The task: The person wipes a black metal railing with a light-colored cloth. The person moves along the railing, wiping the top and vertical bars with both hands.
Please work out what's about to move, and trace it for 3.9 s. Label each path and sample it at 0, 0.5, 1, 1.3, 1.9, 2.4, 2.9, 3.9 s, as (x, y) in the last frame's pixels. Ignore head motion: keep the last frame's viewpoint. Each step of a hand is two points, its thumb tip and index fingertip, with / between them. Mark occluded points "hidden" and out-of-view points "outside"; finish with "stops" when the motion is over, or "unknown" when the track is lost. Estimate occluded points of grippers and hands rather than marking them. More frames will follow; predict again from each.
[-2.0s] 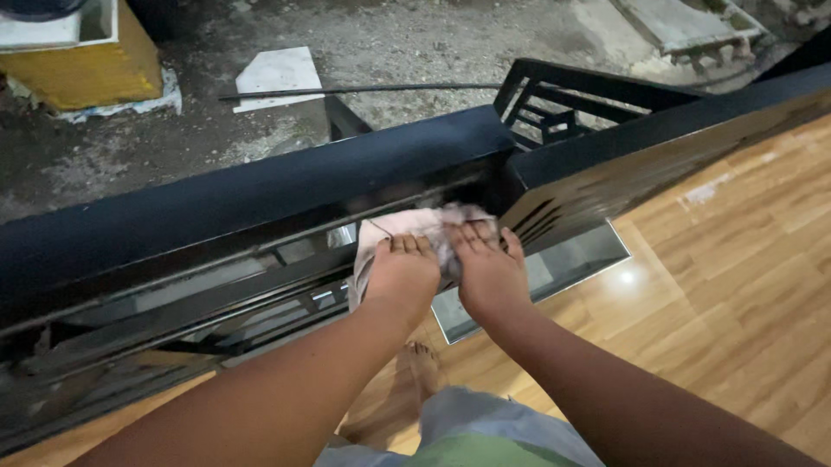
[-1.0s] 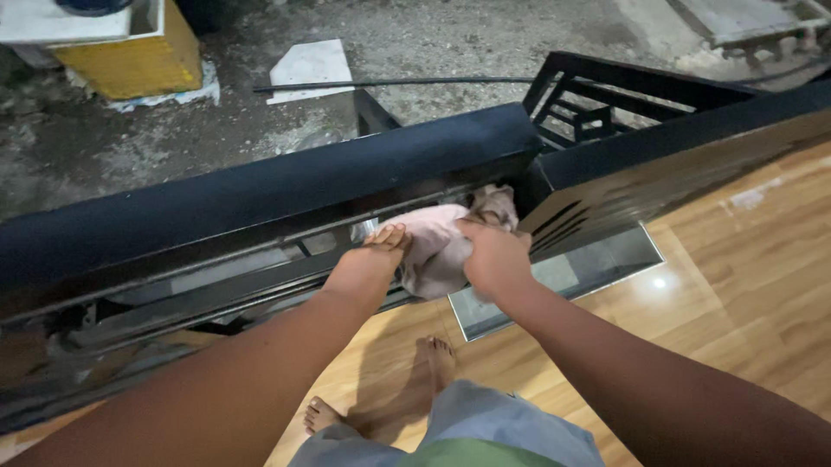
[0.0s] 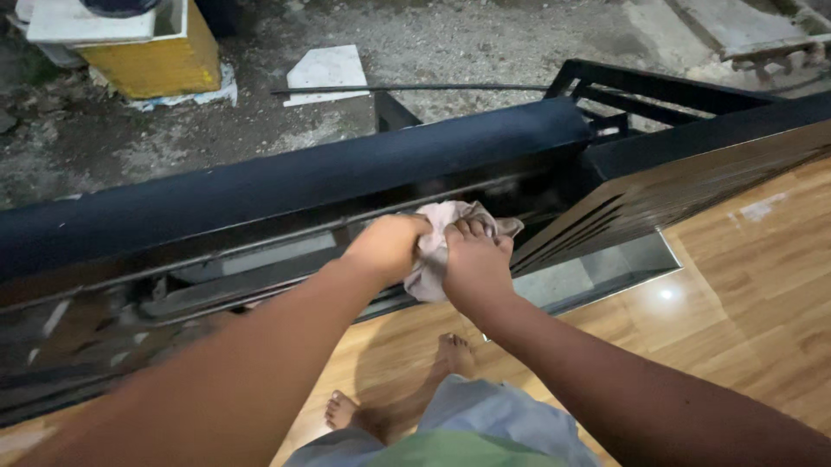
pale pink cloth: (448, 241) (189, 324) (212, 312) (293, 295) (126, 336) (165, 305) (230, 306) (138, 315)
left hand: (415, 252)/(432, 235) (106, 324)/(119, 333) (145, 308)/(149, 324) (225, 310)/(216, 344) (123, 360)/(115, 360) (184, 311)/(147, 312) (223, 296)/(228, 288) (124, 313)/(132, 303)
right hand: (455, 266)/(447, 235) (200, 350)/(153, 316) (228, 331)/(186, 316) (340, 297)/(291, 285) (175, 354)/(98, 337) (195, 327)/(166, 315) (263, 317)/(240, 304) (159, 331)/(112, 324)

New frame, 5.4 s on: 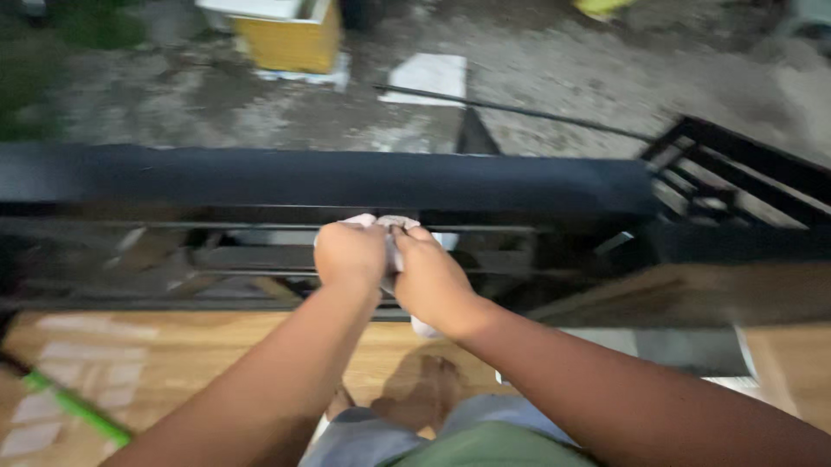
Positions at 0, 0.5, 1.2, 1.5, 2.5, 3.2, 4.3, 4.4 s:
pale pink cloth: (390, 246) (555, 248) (560, 256) (593, 246) (148, 152) outside outside outside
left hand: (379, 228)/(374, 239) (563, 243)/(551, 249) (555, 248)/(543, 250) (591, 225)/(572, 233) (26, 194)/outside outside outside outside
right hand: (400, 270)/(393, 229) (554, 268)/(553, 254) (543, 264)/(544, 252) (605, 247)/(594, 225) (168, 197)/(140, 151) outside outside outside

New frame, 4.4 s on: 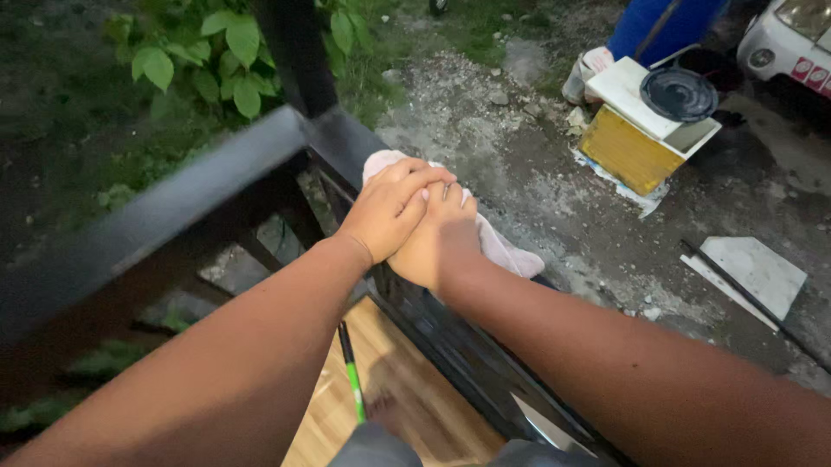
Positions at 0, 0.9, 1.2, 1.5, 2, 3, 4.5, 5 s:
pale pink cloth: (444, 211) (387, 160) (402, 171) (493, 252) (621, 355) (355, 133) (408, 193) (356, 163)
left hand: (421, 196)/(446, 179) (365, 135)/(385, 125) (401, 170)/(416, 151) (504, 252)/(516, 228) (651, 331)/(624, 319) (318, 141)/(323, 115) (378, 200)/(394, 200) (330, 165)/(358, 185)
right hand: (389, 228)/(414, 184) (330, 181)/(349, 129) (371, 211)/(383, 170) (461, 296)/(472, 246) (586, 385)/(598, 344) (336, 154)/(367, 117) (385, 200)/(397, 150) (336, 170)/(355, 108)

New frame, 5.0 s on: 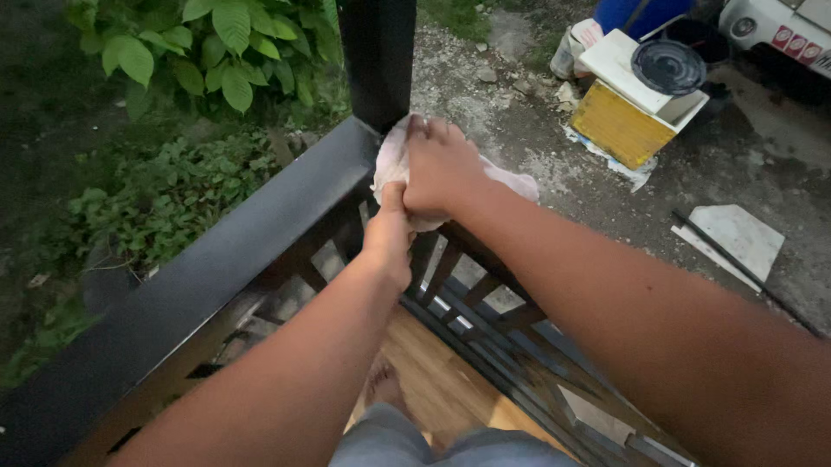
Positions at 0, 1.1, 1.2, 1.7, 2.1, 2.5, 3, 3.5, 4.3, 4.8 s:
pale pink cloth: (422, 175) (685, 372) (710, 395) (718, 406) (592, 310) (478, 221) (432, 175) (492, 211) (533, 249) (811, 455)
left hand: (399, 181)/(417, 196) (672, 386)/(661, 403) (705, 414)/(684, 427) (678, 317)/(695, 352) (566, 266)/(493, 273) (454, 183)/(451, 188) (401, 143)/(396, 161) (439, 149)/(444, 128) (500, 187)/(518, 180) (806, 415)/(830, 414)
right hand: (404, 185)/(421, 116) (679, 429)/(714, 324) (712, 465)/(747, 349) outside/(721, 376) (604, 336)/(582, 302) (470, 241)/(473, 212) (413, 190)/(421, 133) (437, 187)/(446, 146) (477, 220)/(482, 192) (748, 436)/(771, 385)

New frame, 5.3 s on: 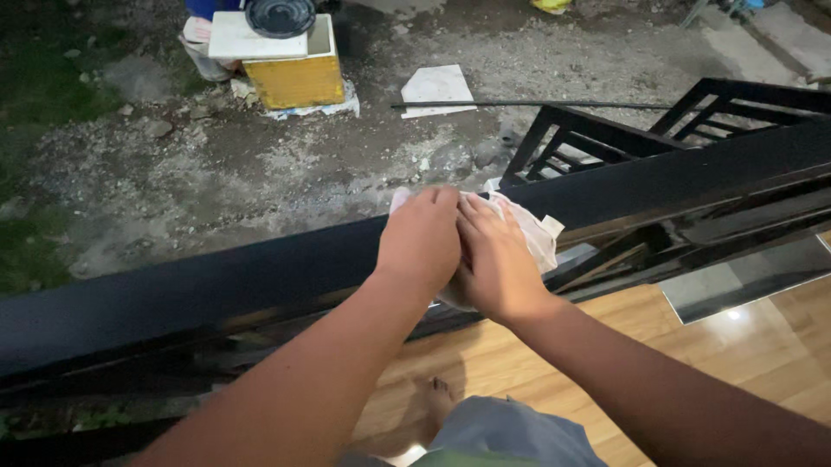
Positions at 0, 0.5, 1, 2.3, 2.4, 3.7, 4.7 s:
pale pink cloth: (483, 240) (205, 283) (15, 326) (516, 222) (527, 223) (724, 166) (697, 175)
left hand: (447, 220)/(451, 203) (107, 254)/(120, 244) outside (490, 191)/(463, 210) (506, 184)/(484, 199) (700, 109)/(679, 124) (674, 159)/(656, 180)
right hand: (450, 254)/(450, 200) (98, 293)/(161, 271) outside (527, 195)/(542, 168) (537, 194)/(548, 168) (768, 128)/(762, 115) (710, 183)/(742, 194)

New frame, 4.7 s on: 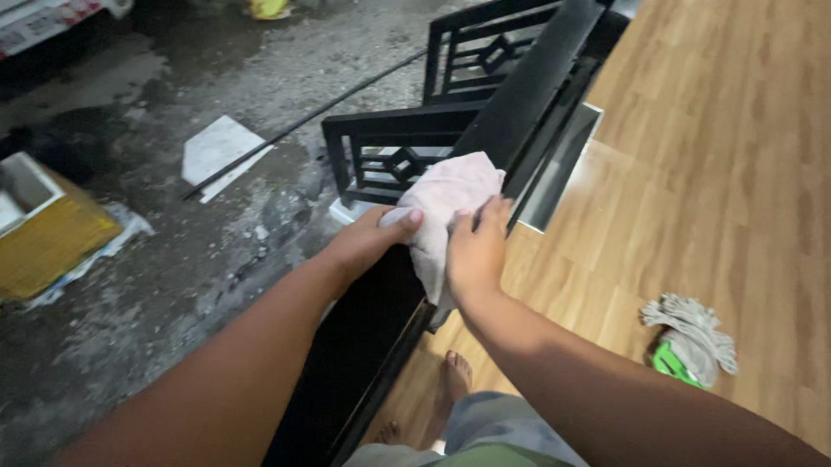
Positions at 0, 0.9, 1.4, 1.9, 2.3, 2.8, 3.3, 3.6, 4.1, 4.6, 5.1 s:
pale pink cloth: (448, 208) (527, 88) (565, 35) (571, 22) (553, 51) (495, 136) (461, 191) (466, 183) (512, 119) (552, 55) (555, 39)
left hand: (416, 216)/(421, 228) (522, 85)/(516, 97) (558, 29)/(542, 46) (563, 17)/(537, 44) (535, 57)/(506, 81) (470, 152)/(445, 164) (427, 216)/(408, 222) (434, 200)/(416, 211) (488, 123)/(460, 142) (534, 58)/(506, 73) (530, 47)/(502, 71)
right hand: (462, 211)/(494, 195) (530, 86)/(549, 80) (566, 36)/(578, 30) (563, 24)/(590, 17) (542, 58)/(573, 48) (482, 151)/(520, 133) (439, 216)/(477, 190) (448, 199)/(484, 175) (497, 125)/(526, 109) (538, 60)/(564, 43) (533, 45)/(539, 25)

